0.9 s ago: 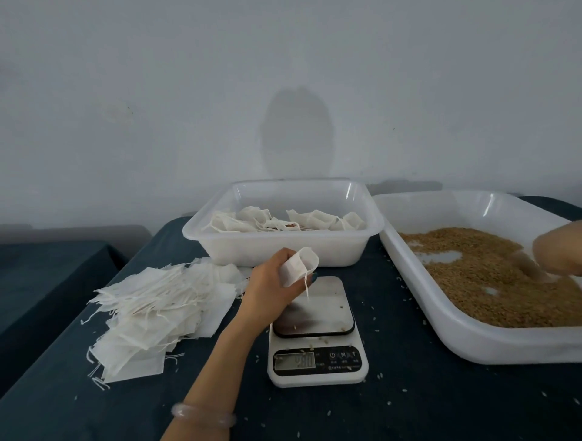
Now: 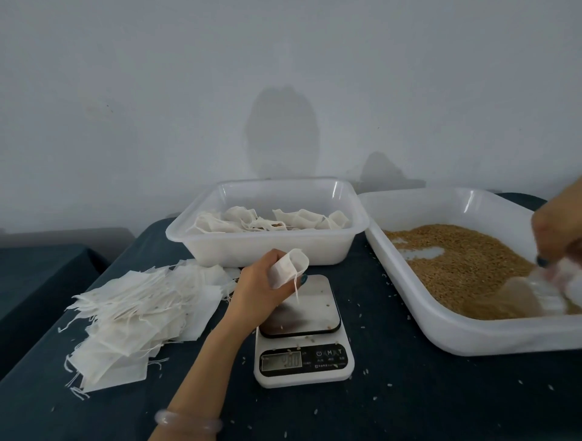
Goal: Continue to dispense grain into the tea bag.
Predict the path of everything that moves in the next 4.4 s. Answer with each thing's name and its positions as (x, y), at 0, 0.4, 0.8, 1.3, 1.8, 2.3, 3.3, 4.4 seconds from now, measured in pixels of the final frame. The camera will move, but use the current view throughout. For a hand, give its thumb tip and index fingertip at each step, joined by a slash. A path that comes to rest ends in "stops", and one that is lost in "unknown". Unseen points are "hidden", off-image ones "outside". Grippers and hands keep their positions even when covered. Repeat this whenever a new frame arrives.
white drawstring tea bag: (287, 269) (288, 269) (288, 268) (282, 263) (281, 262) (279, 261) (267, 262) (276, 267)
clear plastic scoop: (493, 254) (483, 250) (448, 266) (463, 248) (458, 237) (336, 223) (315, 235) (314, 236)
left hand: (304, 275)/(296, 262) (302, 276)/(293, 266) (305, 275)/(293, 264) (296, 269)/(285, 262) (298, 267)/(287, 258) (297, 267)/(288, 257) (284, 265)/(274, 251) (295, 271)/(284, 256)

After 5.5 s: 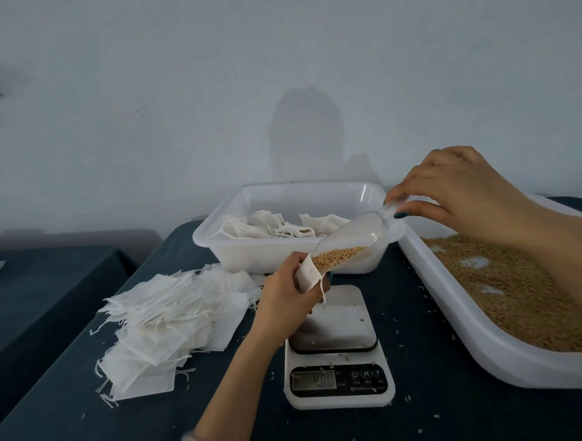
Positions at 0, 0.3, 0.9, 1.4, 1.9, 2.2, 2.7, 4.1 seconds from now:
white drawstring tea bag: (307, 275) (306, 273) (307, 277) (328, 289) (314, 301) (309, 303) (310, 303) (313, 312)
clear plastic scoop: (356, 241) (365, 242) (451, 199) (471, 272) (478, 276) stops
left hand: (327, 276)/(319, 261) (328, 270)/(321, 259) (303, 256)/(327, 249) (318, 264)/(330, 256) (300, 261)/(303, 253) (283, 256)/(285, 254) (282, 259)/(284, 258) (324, 270)/(321, 260)
right hand: (397, 209)/(387, 202) (419, 218)/(399, 214) (487, 206)/(484, 221) (489, 284)/(524, 292) (341, 262)/(346, 265) (365, 265)/(364, 284) (363, 271)/(362, 284) (369, 267)/(369, 281)

